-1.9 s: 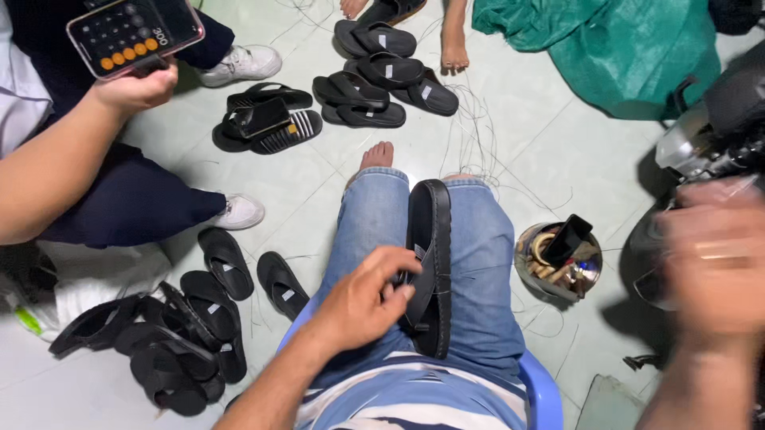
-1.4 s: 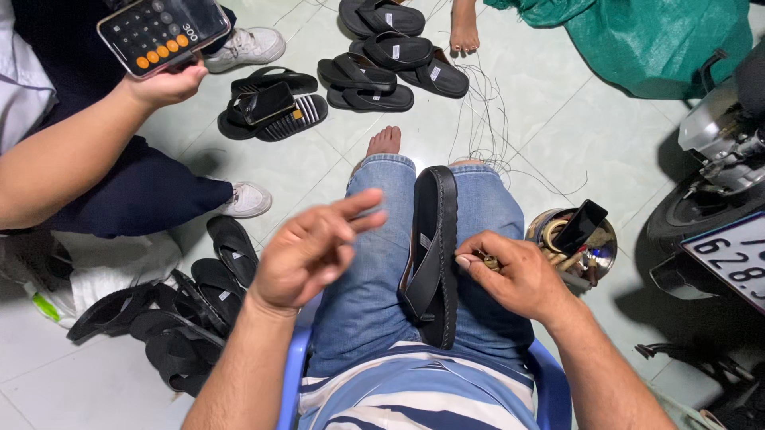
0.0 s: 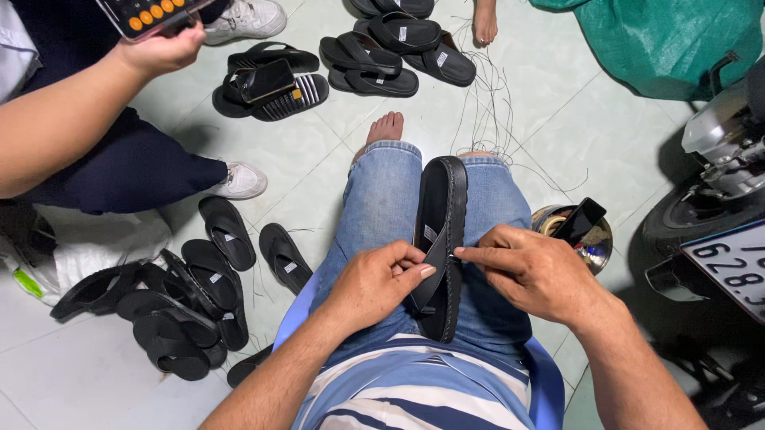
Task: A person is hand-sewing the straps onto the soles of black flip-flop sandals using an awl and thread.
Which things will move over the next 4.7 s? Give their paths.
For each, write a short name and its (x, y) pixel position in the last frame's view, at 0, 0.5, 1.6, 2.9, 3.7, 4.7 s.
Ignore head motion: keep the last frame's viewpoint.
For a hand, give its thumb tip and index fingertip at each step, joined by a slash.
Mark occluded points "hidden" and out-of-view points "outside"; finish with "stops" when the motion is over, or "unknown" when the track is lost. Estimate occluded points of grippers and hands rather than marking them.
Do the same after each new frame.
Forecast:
sewing awl: (471, 257) hidden hidden (496, 269) outside (503, 250)
left hand: (427, 279)/(424, 269) (461, 292)/(464, 276) (411, 268)/(421, 266) (458, 271)/(462, 261) (433, 288)/(441, 280) (412, 262)/(438, 247)
right hand: (483, 272)/(461, 261) (489, 280)/(468, 258) (474, 272)/(466, 263) (474, 285)/(465, 255) (759, 236)/(758, 217) (472, 255)/(468, 247)

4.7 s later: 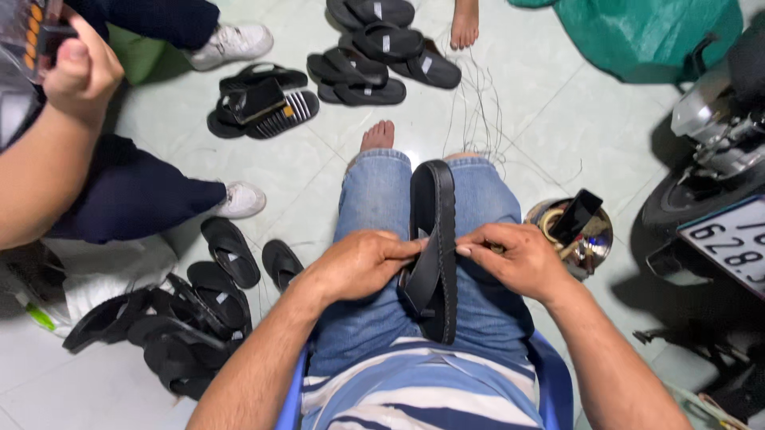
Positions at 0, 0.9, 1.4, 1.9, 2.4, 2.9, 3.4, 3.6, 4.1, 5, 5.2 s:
sewing awl: (493, 247) hidden hidden hidden hidden (484, 262) (650, 236) (739, 222) (479, 250) (477, 259) (458, 255)
left hand: (404, 266)/(429, 250) (423, 278)/(421, 266) (431, 278)/(438, 269) (418, 266)/(426, 254) (407, 267)/(447, 243) (441, 266)/(444, 261) (425, 287)/(433, 281) (418, 288)/(429, 277) (364, 240)/(379, 257) (352, 237)/(345, 223) (425, 279)/(423, 250)
right hand: (463, 254)/(459, 247) (470, 265)/(447, 258) (456, 275)/(451, 270) (459, 267)/(447, 259) (523, 274)/(478, 243) (462, 275)/(462, 275) (559, 223)/(554, 231) (664, 208)/(664, 202) (454, 257)/(452, 249) (499, 277)/(468, 259) (477, 269)/(453, 257)

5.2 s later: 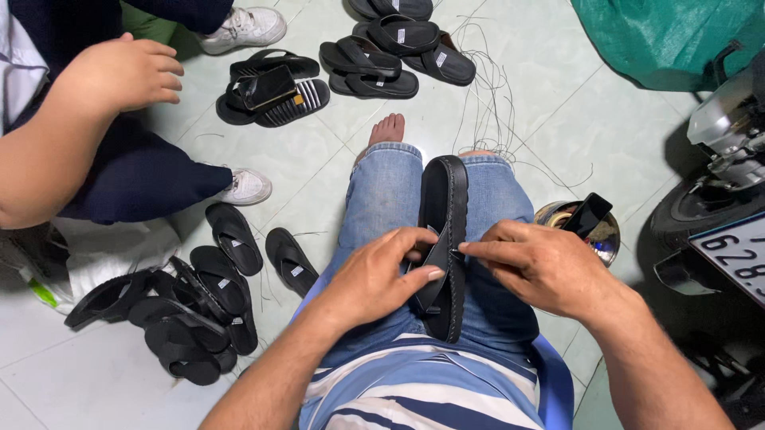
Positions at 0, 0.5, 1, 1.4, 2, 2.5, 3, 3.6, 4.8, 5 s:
black flip-flop sandal: (443, 246) (444, 246) (441, 228) (442, 239) (445, 236) (446, 244) stops
sewing awl: (470, 253) hidden hidden hidden hidden hidden (518, 242) (467, 268) (500, 246) (505, 245)
black sewing thread: hidden hidden hidden hidden (437, 248) (460, 242) (483, 235) (450, 266) hidden hidden
left hand: (435, 276)/(434, 247) (432, 276)/(435, 265) (462, 277)/(461, 267) (447, 282)/(448, 268) (435, 265)/(442, 255) (435, 267)/(443, 243) (466, 266)/(468, 231) (443, 287)/(447, 277) (421, 262)/(435, 237) (414, 255)/(438, 242)
right hand: (489, 268)/(465, 256) (491, 264)/(465, 254) (485, 261)/(465, 250) (473, 264)/(469, 254) (474, 266)/(467, 259) (468, 265)/(462, 255) (537, 265)/(499, 234) (465, 279)/(477, 273) (470, 251)/(468, 245) (472, 251)/(470, 243)

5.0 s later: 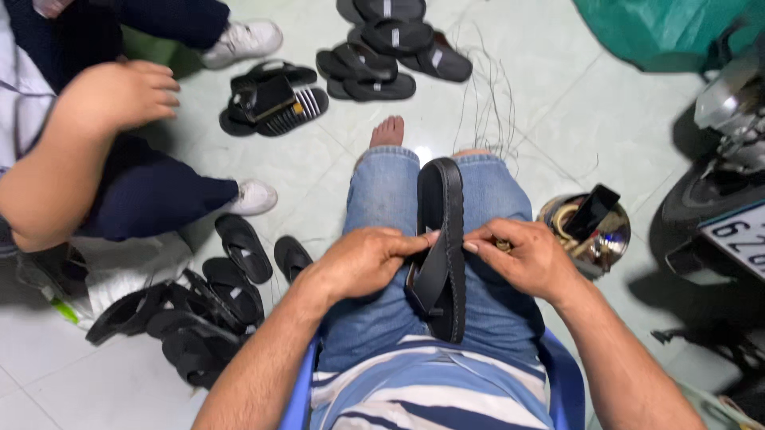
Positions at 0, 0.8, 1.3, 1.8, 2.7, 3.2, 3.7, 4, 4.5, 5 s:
sewing awl: (501, 245) hidden hidden hidden (510, 243) (476, 252) (482, 250) (485, 250) (496, 244) (502, 268)
left hand: (410, 260)/(434, 246) (427, 271)/(427, 261) (446, 271)/(447, 260) (396, 279)/(404, 271) (459, 270)/(461, 239) (446, 280)/(447, 268) (431, 281)/(441, 273) (409, 264)/(418, 248) (421, 259)/(431, 234) (331, 233)/(342, 240)
right hand: (469, 253)/(467, 245) (479, 263)/(455, 255) (472, 265)/(461, 265) (460, 267)/(454, 255) (527, 261)/(486, 232) (467, 264)/(474, 260) unknown

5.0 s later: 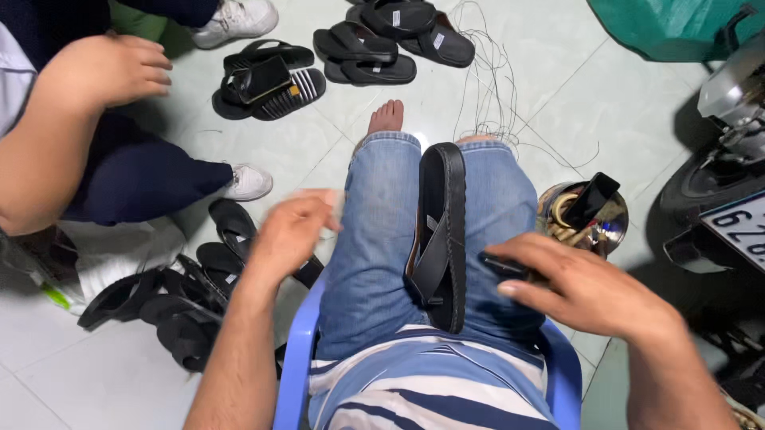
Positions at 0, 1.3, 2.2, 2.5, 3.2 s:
left hand: (334, 228)/(345, 235) (470, 274)/(468, 249) (426, 249)/(431, 225) (425, 260)/(467, 228) (449, 262)/(455, 255)
right hand: (503, 293)/(485, 263) (488, 251)/(471, 241) (477, 258)/(465, 249) (499, 266)/(478, 244) (474, 266)/(475, 269)

